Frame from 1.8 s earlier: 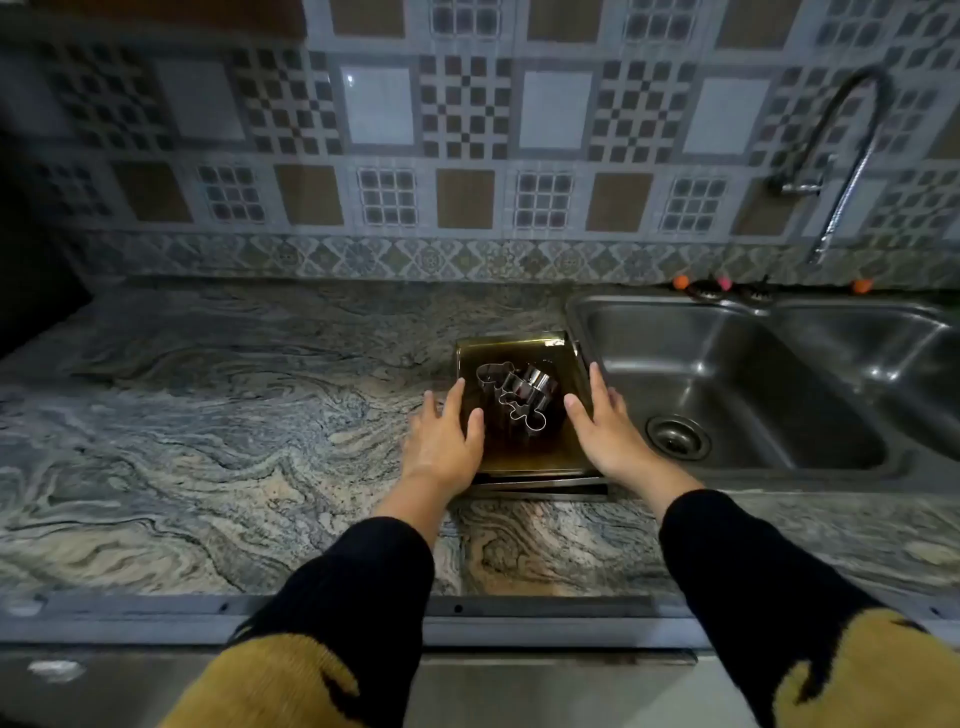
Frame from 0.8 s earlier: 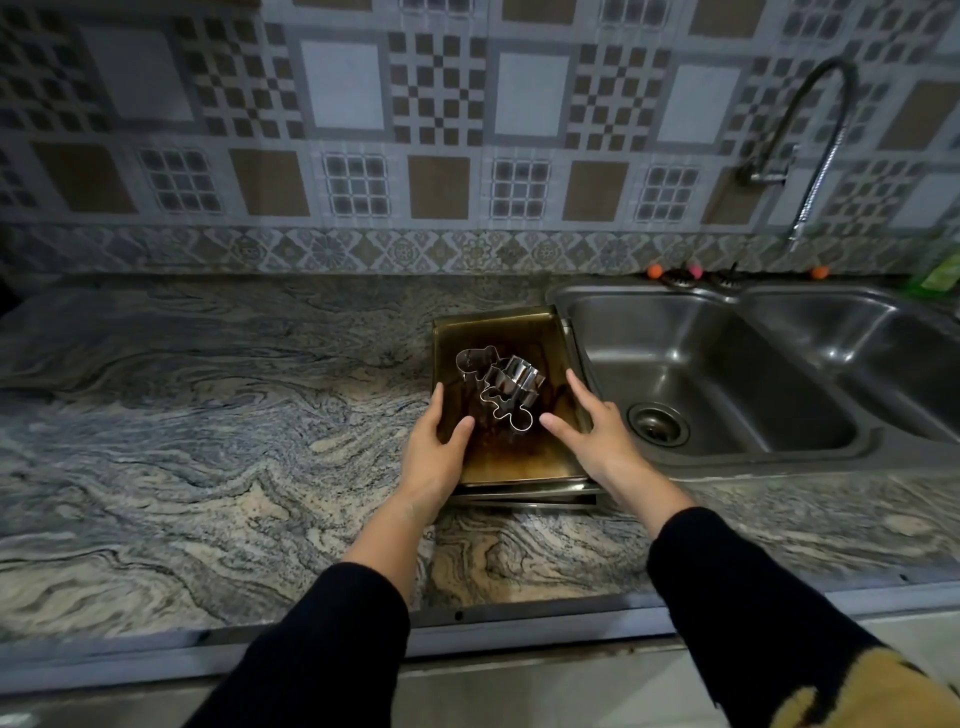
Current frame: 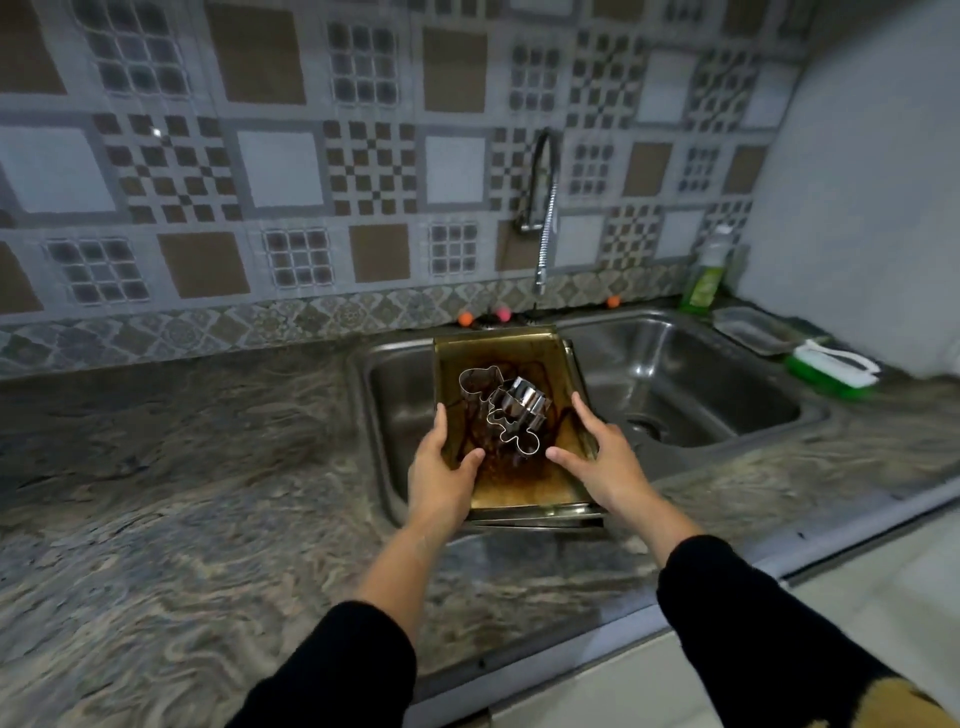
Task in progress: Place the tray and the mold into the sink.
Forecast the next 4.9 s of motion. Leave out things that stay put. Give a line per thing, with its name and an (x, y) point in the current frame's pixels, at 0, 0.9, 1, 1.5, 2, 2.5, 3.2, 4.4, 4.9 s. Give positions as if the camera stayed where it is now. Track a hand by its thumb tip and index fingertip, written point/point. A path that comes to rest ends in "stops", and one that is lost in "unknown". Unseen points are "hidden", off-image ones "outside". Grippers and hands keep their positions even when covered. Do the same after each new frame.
stained metal baking tray: (510, 422) (684, 353) (684, 357) (676, 389) (677, 407) (683, 414) (673, 419) (675, 417) (673, 412)
metal cookie cutter molds: (506, 405) (680, 346) (678, 351) (666, 385) (667, 404) (670, 415) (670, 408) (624, 386) (624, 386)
left hand: (480, 447)/(437, 398) (661, 369)/(628, 342) (663, 373)/(628, 347) (663, 404)/(625, 389) (671, 428)/(627, 412) (669, 439)/(629, 400) (666, 423)/(651, 410) (655, 419)/(621, 401) (660, 418)/(620, 402)
right hand: (546, 447)/(575, 387) (710, 370)/(727, 337) (708, 374)/(722, 341) (696, 397)/(692, 373) (700, 416)/(693, 391) (700, 400)/(683, 378) (678, 426)/(658, 395) (669, 388)/(654, 375) (680, 393)/(672, 376)

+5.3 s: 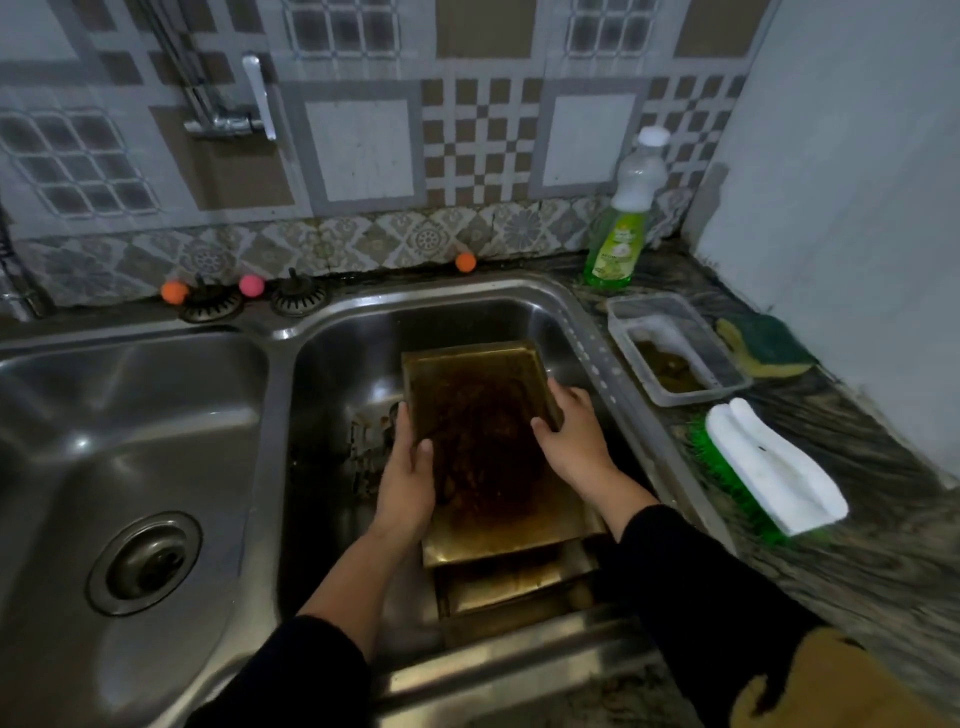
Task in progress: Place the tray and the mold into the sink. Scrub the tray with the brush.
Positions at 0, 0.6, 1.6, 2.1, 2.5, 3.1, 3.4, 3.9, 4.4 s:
stained metal baking tray: (487, 447) (528, 410) (488, 386) (494, 354) (527, 378) (496, 377) (532, 391) (516, 399) (464, 383)
white scrub brush with green bristles: (766, 470) (749, 458) (676, 342) (553, 320) (562, 277) (485, 357) (453, 309) (419, 326) (476, 309)
left hand: (427, 433)/(408, 387) (458, 400)/(433, 357) (421, 381)/(391, 337) (436, 358)/(396, 307) (464, 364)/(433, 308) (432, 366)/(404, 313) (453, 376)/(424, 324) (425, 387)/(400, 339) (401, 376)/(368, 323)
right hand: (534, 414)/(548, 372) (723, 449)/(745, 392) (650, 320)/(671, 286) (533, 300)/(561, 244) (540, 247)/(573, 193) (472, 324)/(489, 264) (478, 222)/(452, 295) (448, 235)/(424, 294) (525, 215)/(490, 278)

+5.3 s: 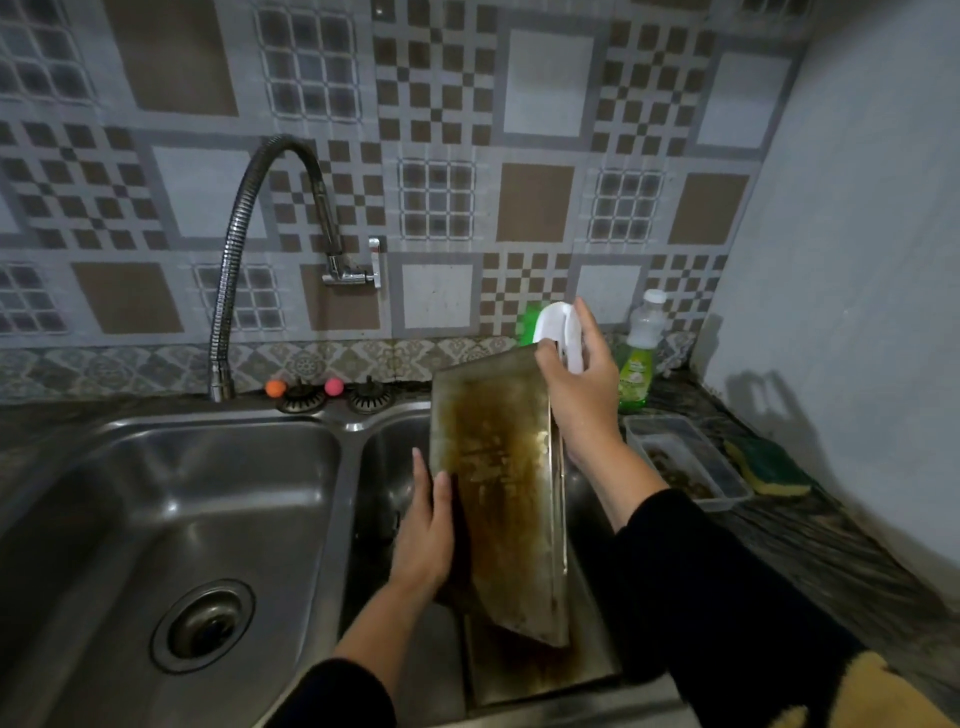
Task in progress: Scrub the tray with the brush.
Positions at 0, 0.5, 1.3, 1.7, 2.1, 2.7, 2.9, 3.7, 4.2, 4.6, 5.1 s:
stained metal baking tray: (498, 483) (476, 473) (484, 424) (485, 436) (465, 456) (334, 444) (273, 504) (200, 621) (187, 631) stops
stained metal baking tray: (537, 653) (537, 653) (537, 653) (537, 653) (537, 653) (537, 653) (537, 653) (537, 653) (537, 653) (537, 653) (531, 601)
white scrub brush with green bristles: (555, 339) (595, 347) (491, 481) (474, 459) (467, 351) (424, 338) (360, 391) (314, 528) (341, 534) (481, 539) (557, 539)
left hand: (445, 467)/(418, 436) (416, 459)/(387, 425) (425, 412)/(405, 380) (417, 424)/(400, 389) (413, 439)/(388, 391) (283, 456)/(263, 409) (231, 498)/(205, 445) (170, 641)/(122, 587) (217, 569)/(241, 550) (435, 541)/(451, 531) (477, 586)/(475, 560)
right hand: (544, 343)/(577, 299) (584, 320)/(609, 288) (473, 489)/(491, 433) (459, 445)/(472, 394) (446, 321)/(493, 286) (402, 349)/(435, 300) (347, 397)/(377, 350) (293, 526)/(318, 458) (324, 518)/(335, 466) (464, 509)/(471, 472) (544, 513)/(542, 481)

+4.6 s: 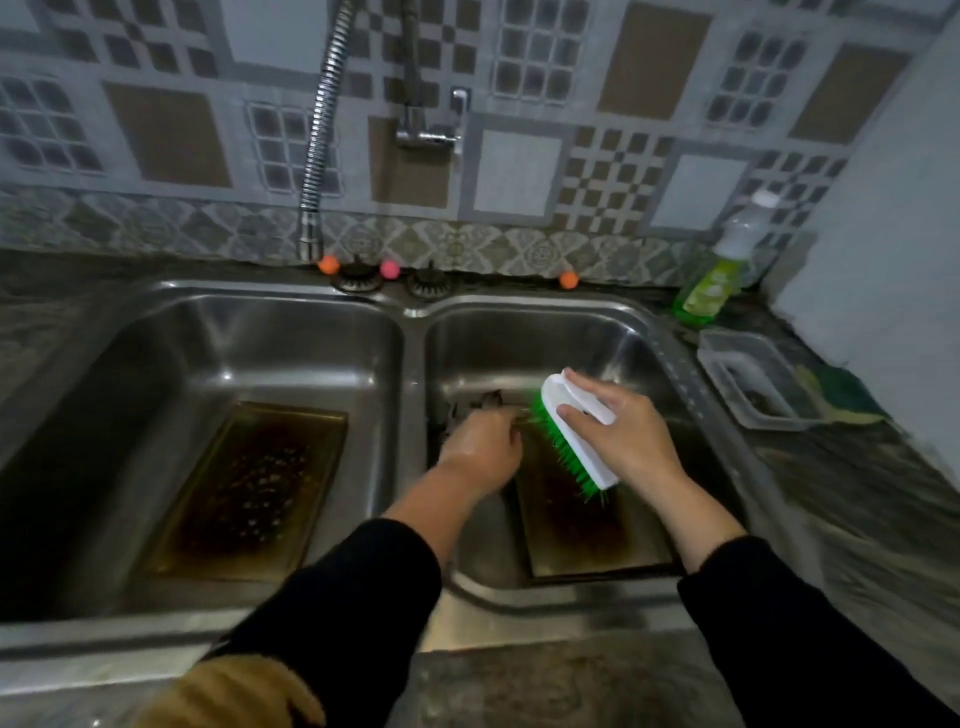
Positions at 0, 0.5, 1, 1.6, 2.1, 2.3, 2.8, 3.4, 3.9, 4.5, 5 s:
stained metal baking tray: (585, 507) (581, 497) (582, 497) (589, 473) (597, 445) (609, 417) (582, 370) (619, 384) (599, 384) (618, 387) (611, 381)
white scrub brush with green bristles: (573, 432) (636, 440) (621, 441) (746, 346) (744, 350) (666, 367) (607, 393) (571, 315) (585, 317) (650, 286) (675, 257)
left hand: (514, 431)/(525, 423) (534, 477)/(530, 454) (521, 468)/(527, 445) (553, 452)/(543, 408) (553, 422)/(544, 383) (552, 397)/(540, 357) (526, 353)/(520, 308) (557, 358)/(549, 311) (549, 360)/(539, 308) (597, 368)/(611, 316) (569, 360)/(532, 316)
right hand: (559, 402)/(564, 366) (626, 415)/(623, 384) (613, 416)/(613, 388) (730, 317)/(750, 289) (731, 324)/(746, 297) (652, 346)/(662, 313) (592, 400)/(608, 351) (567, 288)/(574, 253) (627, 256)/(587, 294) (652, 247)/(648, 240) (654, 277)/(666, 240)

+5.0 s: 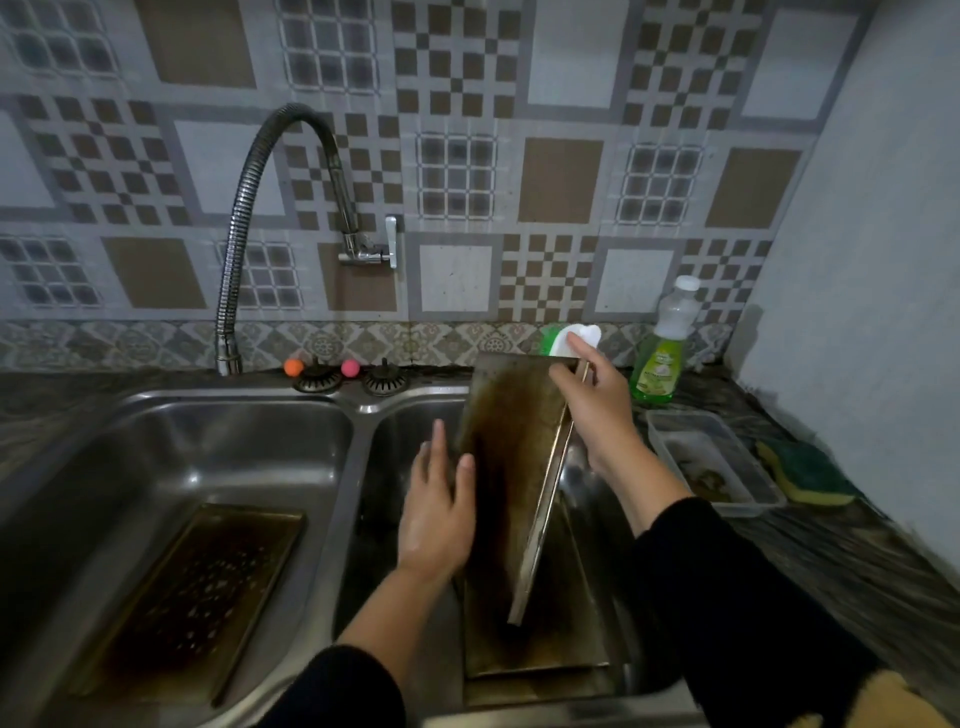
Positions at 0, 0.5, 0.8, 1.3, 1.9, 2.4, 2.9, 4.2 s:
stained metal baking tray: (518, 473) (497, 482) (489, 453) (498, 420) (494, 421) (497, 424) (530, 416) (217, 580)
white scrub brush with green bristles: (571, 348) (602, 374) (561, 414) (523, 427) (502, 446) (530, 413) (598, 335) (348, 492)
left hand: (470, 454)/(440, 412) (435, 472)/(410, 428) (432, 445)/(400, 404) (457, 411)/(431, 372) (452, 416)/(439, 373) (456, 414)/(438, 369) (540, 462)/(520, 397) (172, 598)/(127, 539)
right hand: (551, 368)/(565, 333) (602, 346)/(628, 328) (550, 416)/(575, 352) (514, 445)/(533, 385) (491, 451)/(513, 396) (521, 405)/(549, 356) (558, 336)/(569, 303) (329, 492)/(356, 428)

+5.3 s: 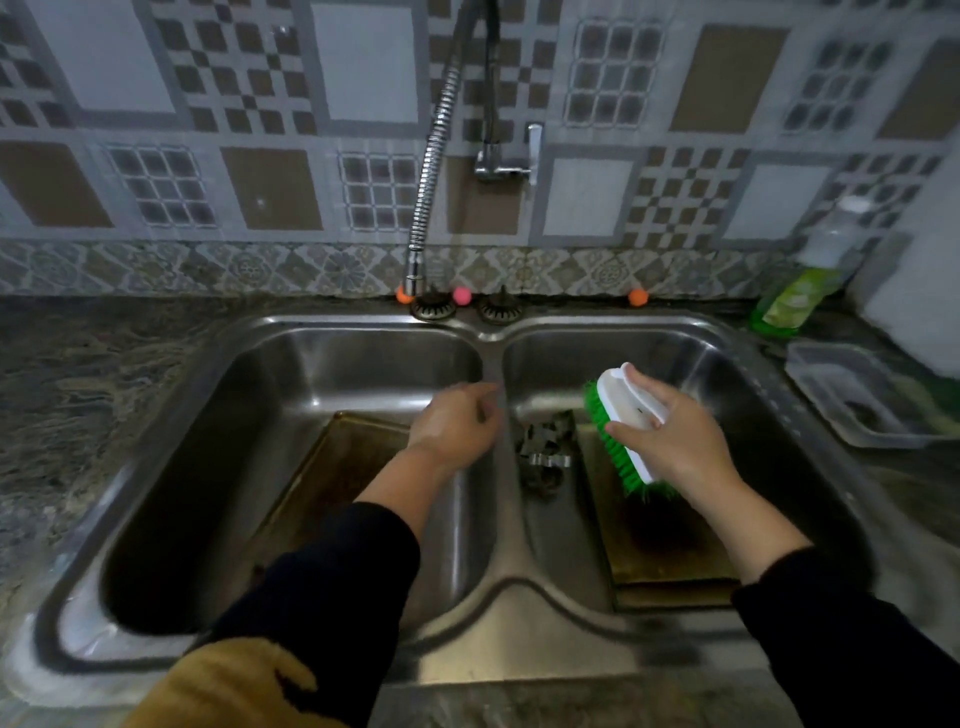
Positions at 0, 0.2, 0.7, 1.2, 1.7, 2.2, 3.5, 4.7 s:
stained metal baking tray: (648, 510) (648, 510) (653, 504) (653, 503) (657, 498) (692, 447) (728, 397) (696, 386)
white scrub brush with green bristles: (627, 426) (701, 418) (742, 432) (729, 437) (855, 369) (854, 355) (709, 336) (737, 345)
left hand: (498, 408)/(499, 387) (589, 448)/(594, 437) (608, 493)/(601, 474) (584, 476)/(590, 453) (606, 474)/(602, 436) (640, 429)/(615, 384) (673, 376)/(653, 316) (636, 375)/(615, 315)
right hand: (608, 422)/(625, 361) (681, 412)/(698, 351) (727, 428)/(735, 372) (716, 434)/(722, 378) (837, 357)/(854, 314) (837, 345)/(854, 303) (702, 333)/(721, 276) (718, 347)/(745, 291)

